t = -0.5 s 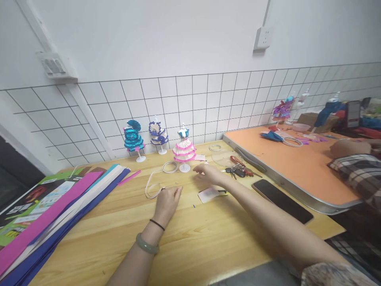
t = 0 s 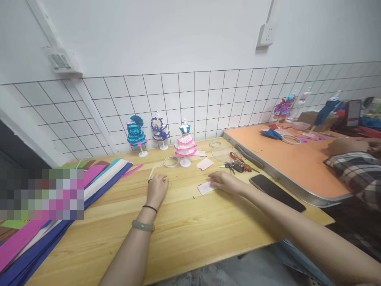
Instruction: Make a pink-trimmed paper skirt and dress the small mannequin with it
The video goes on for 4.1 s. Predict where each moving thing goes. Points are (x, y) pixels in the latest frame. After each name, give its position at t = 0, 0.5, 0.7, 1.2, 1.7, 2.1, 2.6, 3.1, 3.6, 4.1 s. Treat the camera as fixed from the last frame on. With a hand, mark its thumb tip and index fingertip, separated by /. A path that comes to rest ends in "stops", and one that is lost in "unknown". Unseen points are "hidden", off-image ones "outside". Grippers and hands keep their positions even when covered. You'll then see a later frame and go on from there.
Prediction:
pale paper piece with bright pink trim: (206, 188) (203, 182) (202, 177) (189, 183) (191, 180) (193, 180) (192, 179) (191, 177) (192, 178) (195, 179)
left hand: (167, 178)/(168, 177) (164, 178)/(165, 176) (168, 177)/(168, 175) (187, 186)/(190, 187) (189, 187)/(190, 180) (187, 185)/(190, 187) (188, 185)/(191, 185) (190, 184)/(192, 183) (189, 184)/(189, 180) (190, 185)/(193, 185)
right hand: (213, 185)/(208, 178) (210, 183)/(207, 179) (207, 178)/(210, 178) (195, 184)/(196, 185) (199, 183)/(198, 186) (198, 185)/(197, 186) (197, 186)/(196, 186) stops

